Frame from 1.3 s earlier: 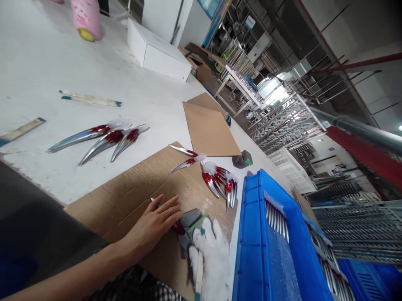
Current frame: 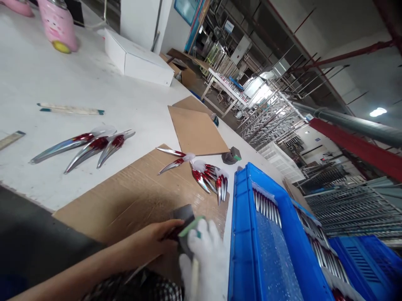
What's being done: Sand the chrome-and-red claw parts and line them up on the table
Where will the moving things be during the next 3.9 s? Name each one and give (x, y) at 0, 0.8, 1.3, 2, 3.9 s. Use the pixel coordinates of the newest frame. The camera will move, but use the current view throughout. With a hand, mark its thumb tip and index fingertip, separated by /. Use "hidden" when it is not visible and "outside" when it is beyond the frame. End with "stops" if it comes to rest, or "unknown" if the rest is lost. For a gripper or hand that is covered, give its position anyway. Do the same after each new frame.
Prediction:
chrome-and-red claw part: (160, 245) (152, 243) (155, 242) (157, 236) (155, 245)
grey-and-green sanding block: (192, 234) (186, 213) (197, 207) (202, 218) (206, 218)
wooden sanding stick with teal tips: (195, 272) (187, 242) (205, 233) (207, 248) (211, 241)
left hand: (172, 242)/(186, 225) (162, 242)/(176, 236) (162, 244)/(176, 238) (165, 238)/(177, 232) (164, 244)/(177, 234)
right hand: (196, 250)/(198, 232) (187, 230)/(183, 217) (191, 219)/(185, 208) (202, 224)/(198, 212) (192, 229)/(193, 219)

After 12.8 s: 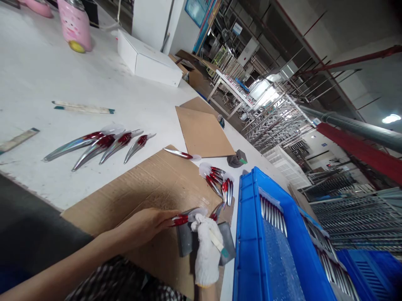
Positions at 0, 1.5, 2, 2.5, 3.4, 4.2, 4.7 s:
chrome-and-red claw part: (178, 220) hidden (179, 220) (178, 220) (173, 214) (177, 207) (177, 209)
chrome-and-red claw part: (216, 213) (216, 213) (216, 213) (216, 209) (230, 224) stops
grey-and-green sanding block: (226, 242) (226, 242) (226, 242) (226, 242) (232, 229) (223, 225) (225, 219)
wooden sanding stick with teal tips: (215, 239) (209, 234) (209, 232) (227, 237) (225, 245) (225, 236) (228, 224)
right hand: (200, 223)/(195, 219) (195, 215)/(197, 211) (196, 215)/(190, 220) (217, 223)/(210, 217) (220, 243)/(231, 223) (219, 231)/(231, 220) (223, 221)/(233, 207)

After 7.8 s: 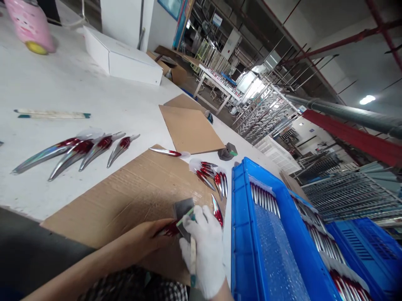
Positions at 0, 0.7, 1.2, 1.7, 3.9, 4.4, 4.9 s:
chrome-and-red claw part: (166, 231) (161, 229) (159, 229) (161, 233) hidden (110, 150) (110, 150)
chrome-and-red claw part: (170, 153) (170, 153) (170, 153) (170, 153) (170, 153) (171, 152) (160, 211)
grey-and-green sanding block: (189, 224) (199, 212) (186, 201) (199, 202) hidden hidden hidden
wooden sanding stick with teal tips: (193, 254) (203, 230) (188, 217) (202, 220) hidden hidden hidden
left hand: (170, 234)/(179, 224) (166, 230)/(171, 228) (163, 230)/(171, 229) (162, 235)/(171, 235) unknown
right hand: (195, 231)/(196, 213) (192, 222)/(188, 208) (186, 211)/(182, 204) (189, 205)/(187, 193) unknown

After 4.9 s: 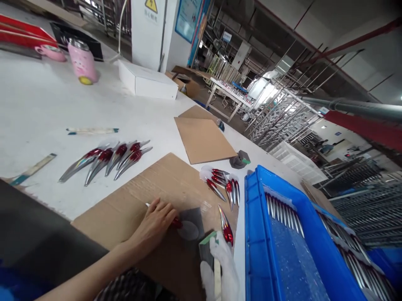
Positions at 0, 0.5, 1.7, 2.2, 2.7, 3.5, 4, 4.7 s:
chrome-and-red claw part: (171, 219) (174, 219) (179, 234) (178, 233) (179, 234) (175, 235) (167, 236) (168, 239)
grey-and-green sanding block: hidden (196, 226) (206, 233) (197, 234) (195, 231) (193, 226) (200, 215) (208, 200)
wooden sanding stick with teal tips: hidden (203, 253) (213, 266) (199, 266) (198, 264) (197, 259) (202, 237) (208, 213)
left hand: (168, 216)/(175, 222) (172, 214)/(177, 215) (163, 238)/(179, 224) (166, 236)/(179, 226) (165, 237)/(178, 226) (177, 239)/(187, 226) (174, 236)/(181, 234) (169, 245)/(181, 242)

